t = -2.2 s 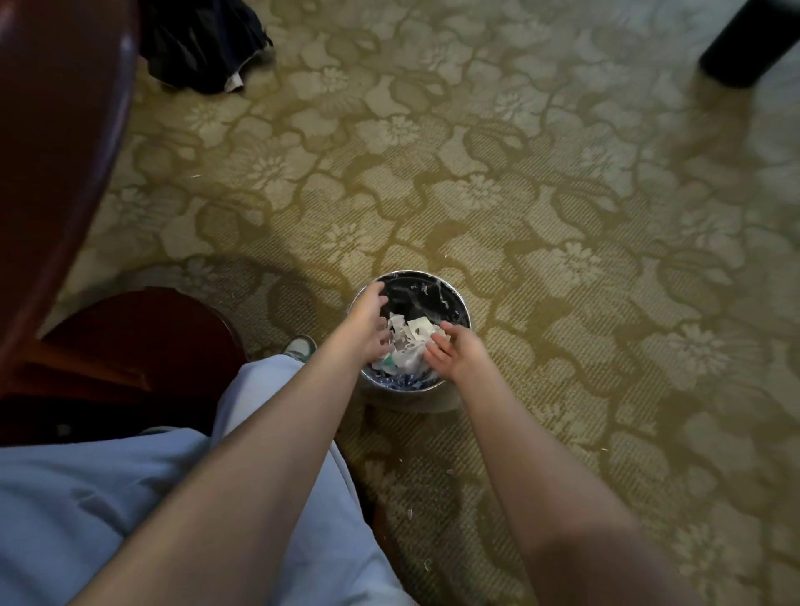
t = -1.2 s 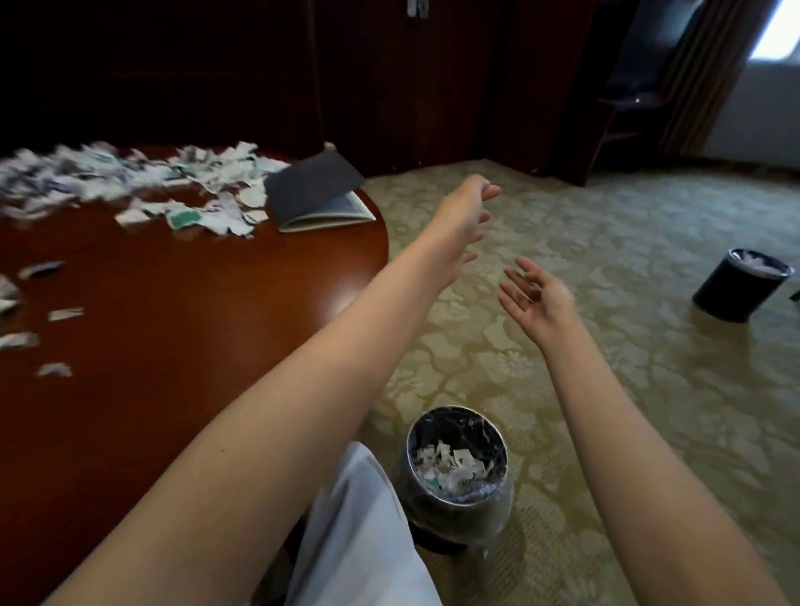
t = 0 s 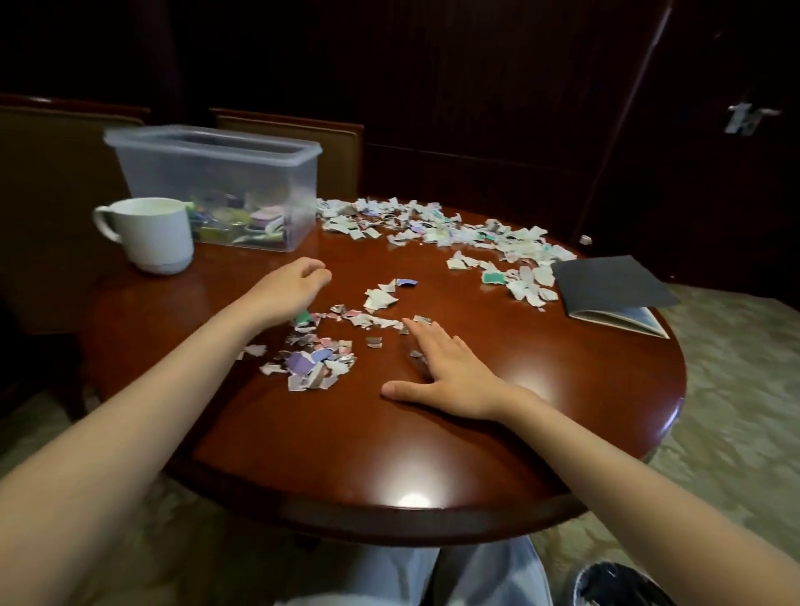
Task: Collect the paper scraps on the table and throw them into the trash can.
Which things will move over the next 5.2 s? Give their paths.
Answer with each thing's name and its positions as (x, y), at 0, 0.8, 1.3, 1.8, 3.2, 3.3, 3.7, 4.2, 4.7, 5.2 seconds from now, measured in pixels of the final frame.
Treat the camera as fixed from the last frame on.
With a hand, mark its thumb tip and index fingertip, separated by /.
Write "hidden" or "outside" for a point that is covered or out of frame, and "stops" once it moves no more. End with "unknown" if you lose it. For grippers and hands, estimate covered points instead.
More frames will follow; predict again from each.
handful of paper scraps: (315, 356) (312, 325) (328, 315) (328, 316) (374, 309) (388, 313) (421, 312) (437, 308) (445, 303) (444, 299)
handful of paper scraps: (521, 282) (521, 282) (521, 282) (521, 282) (521, 282) (521, 282) (517, 282) (480, 286) (466, 303) (456, 305)
left hand: (330, 268)/(327, 264) (301, 263)/(314, 259) (320, 277)/(339, 282) (283, 270)/(318, 295) (395, 342)/(371, 263) (410, 341)/(385, 263) (438, 333)/(426, 278) (451, 319)/(445, 291) (450, 286)/(436, 268) (438, 268)/(448, 265)
right hand: (381, 385)/(399, 314) (283, 344)/(329, 285) (320, 317)/(328, 284) (272, 364)/(259, 337) (389, 281)/(370, 285) (402, 275)/(386, 274) (489, 276)/(500, 263) (477, 291)/(483, 285) (463, 280)/(487, 273) (432, 312)/(449, 295)

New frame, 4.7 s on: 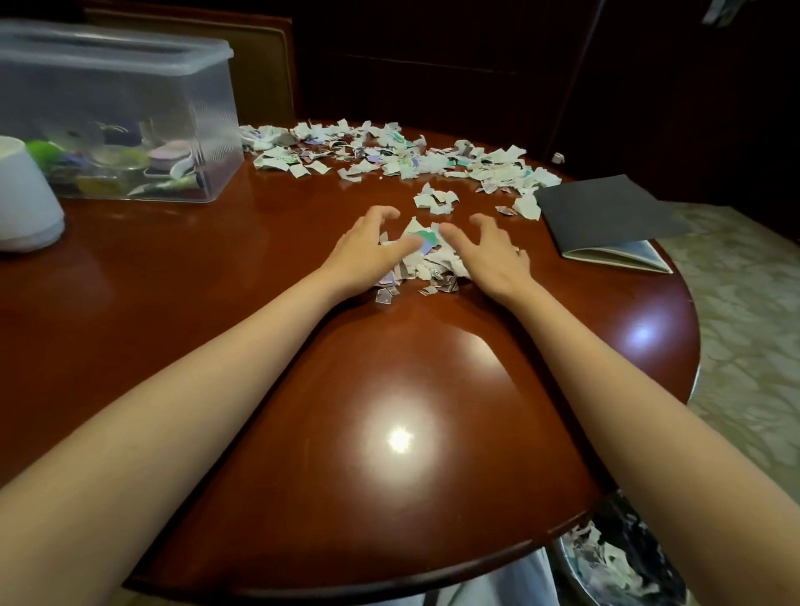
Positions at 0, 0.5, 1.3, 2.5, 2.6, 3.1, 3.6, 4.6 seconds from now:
handful of paper scraps: (418, 256) (414, 252) (437, 242) (430, 226) (437, 223) (577, 241) (789, 329) (629, 523)
handful of paper scraps: (442, 252) (431, 256) (497, 244) (526, 247) (531, 248) (663, 263) outside (686, 560)
left hand: (422, 234)/(402, 211) (405, 210)/(417, 204) (472, 245)/(447, 214) (439, 212)/(437, 205) (451, 207)/(444, 201) (608, 225)/(597, 228) outside (672, 530)/(666, 517)
right hand: (438, 225)/(465, 212) (402, 269)/(421, 244) (500, 222)/(493, 244) (529, 232)/(528, 242) (537, 233)/(536, 242) (666, 245)/(681, 253) outside (709, 550)/(717, 560)

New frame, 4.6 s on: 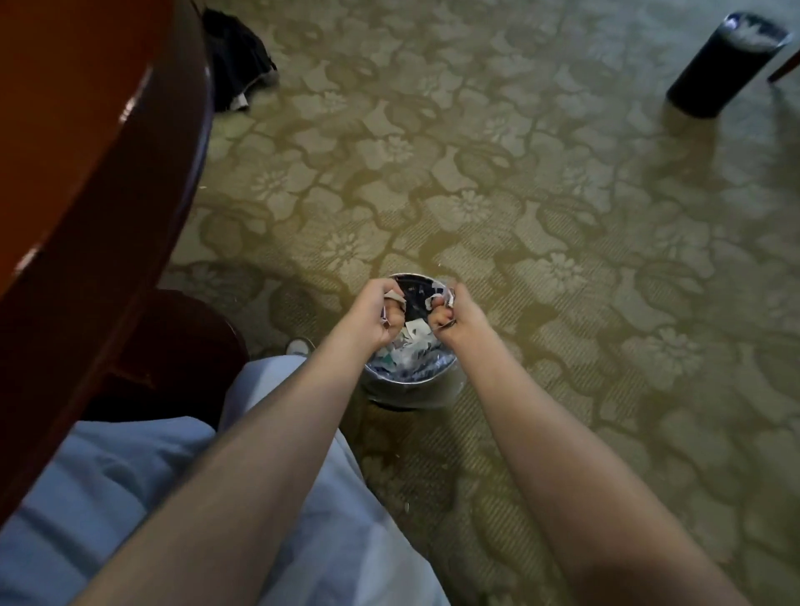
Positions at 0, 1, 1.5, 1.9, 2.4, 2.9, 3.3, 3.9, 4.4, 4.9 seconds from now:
handful of paper scraps: (391, 306) (394, 337) (401, 341) (401, 341) (401, 341) (401, 341) (401, 341) hidden hidden hidden
handful of paper scraps: (440, 302) (422, 339) (417, 338) (417, 338) (417, 338) (417, 338) (417, 338) hidden hidden hidden
left hand: (399, 300)/(380, 297) (402, 312)/(409, 322) (385, 305)/(395, 324) (389, 272)/(403, 283) (423, 146)/(449, 156) outside unknown
right hand: (442, 288)/(444, 296) (423, 322)/(414, 327) (438, 325)/(429, 336) (456, 301)/(439, 301) (495, 204)/(463, 196) outside outside outside outside outside

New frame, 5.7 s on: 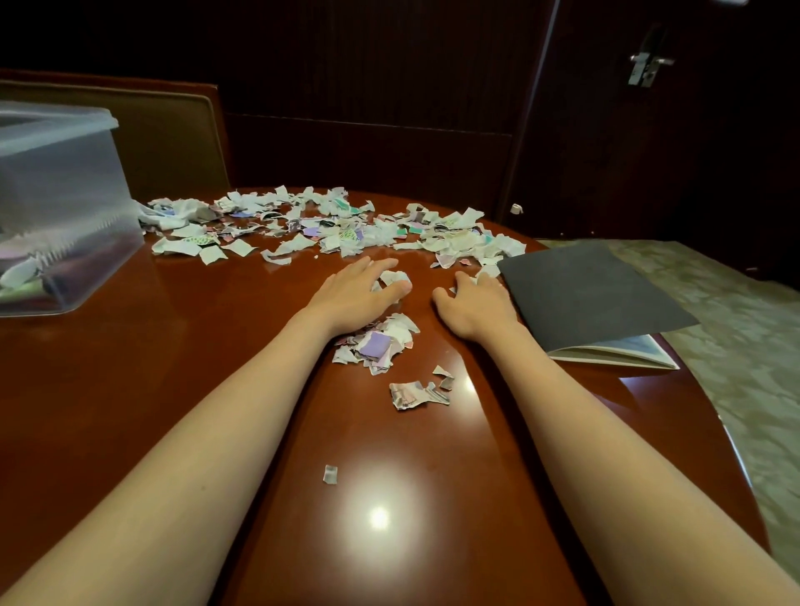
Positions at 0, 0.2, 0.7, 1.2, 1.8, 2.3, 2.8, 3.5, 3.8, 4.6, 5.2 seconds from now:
bunch of mixed paper scraps: (379, 340) (379, 341) (379, 348) (381, 342) (397, 333) (401, 356) (402, 354) (383, 382) (377, 378) (431, 375) (472, 368)
left hand: (408, 280)/(396, 258) (409, 272)/(402, 262) (404, 263)/(403, 255) (401, 260)/(404, 252) (391, 306)/(413, 295) (330, 274)/(356, 266) (367, 297)/(399, 304) (333, 510)/(370, 337) (380, 463)/(379, 330) (465, 436)/(387, 289) (490, 382)/(471, 354)
right hand: (437, 284)/(457, 272) (430, 281)/(427, 262) (441, 248)/(464, 226) (423, 272)/(416, 259) (417, 316)/(396, 308) (429, 281)/(416, 277) (413, 291)/(394, 292) (385, 402)/(388, 331) (360, 444)/(380, 340) (466, 327)/(469, 371) (534, 316)/(523, 352)

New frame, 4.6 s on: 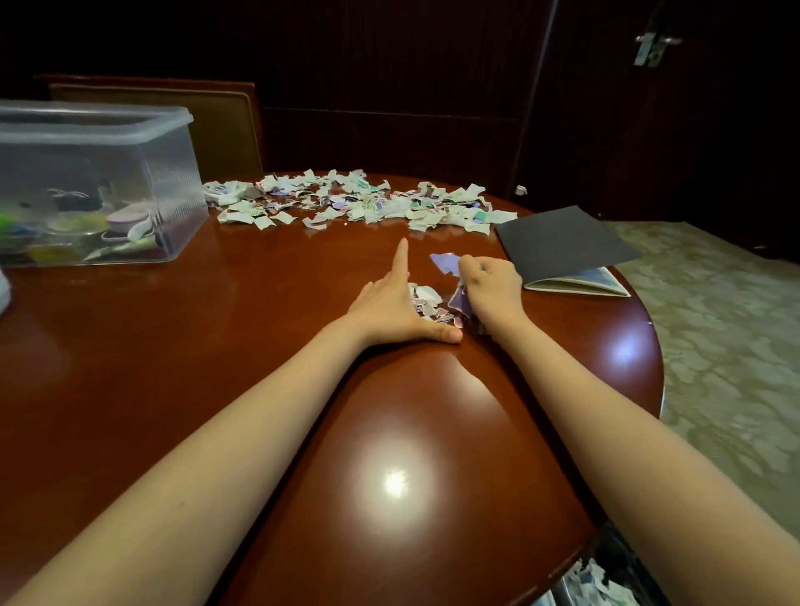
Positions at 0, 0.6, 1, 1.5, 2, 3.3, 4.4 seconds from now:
bunch of mixed paper scraps: (440, 304) (472, 300) (471, 300) (416, 307) (415, 314) (464, 318) (674, 324)
left hand: (463, 330)/(407, 236) (482, 300)/(469, 286) (462, 301)/(459, 301) (411, 290)/(393, 262) (400, 291)/(400, 256) (431, 315)/(425, 339) (680, 308)/(649, 298)
right hand: (465, 260)/(466, 287) (514, 252)/(504, 274) (500, 262)/(496, 279) (485, 267)/(481, 267) (458, 270)/(461, 279) (514, 269)/(518, 278) (713, 294)/(739, 325)

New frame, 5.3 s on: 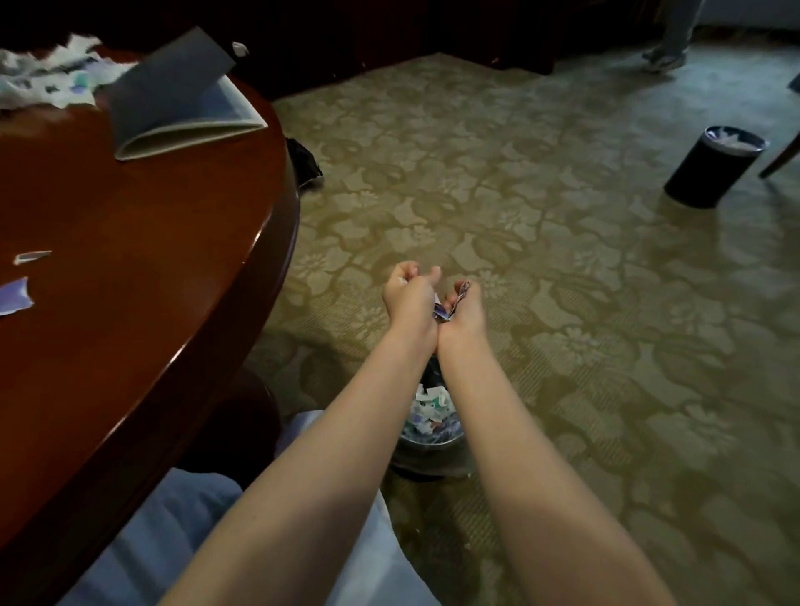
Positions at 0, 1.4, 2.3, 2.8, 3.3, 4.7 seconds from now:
bunch of mixed paper scraps: (445, 306) (427, 394) (420, 404) stops
small cluster of colored paper scraps: (15, 290) (15, 290) (15, 290) (15, 290) (15, 290) outside
left hand: (435, 279)/(419, 278) (413, 362)/(426, 366) (423, 316)/(423, 323) (424, 235)/(429, 237) (404, 313)/(412, 315) outside
right hand: (454, 283)/(457, 292) (437, 373)/(424, 387) (472, 351)/(454, 349) (459, 305)/(443, 299) (464, 320)/(451, 345) outside

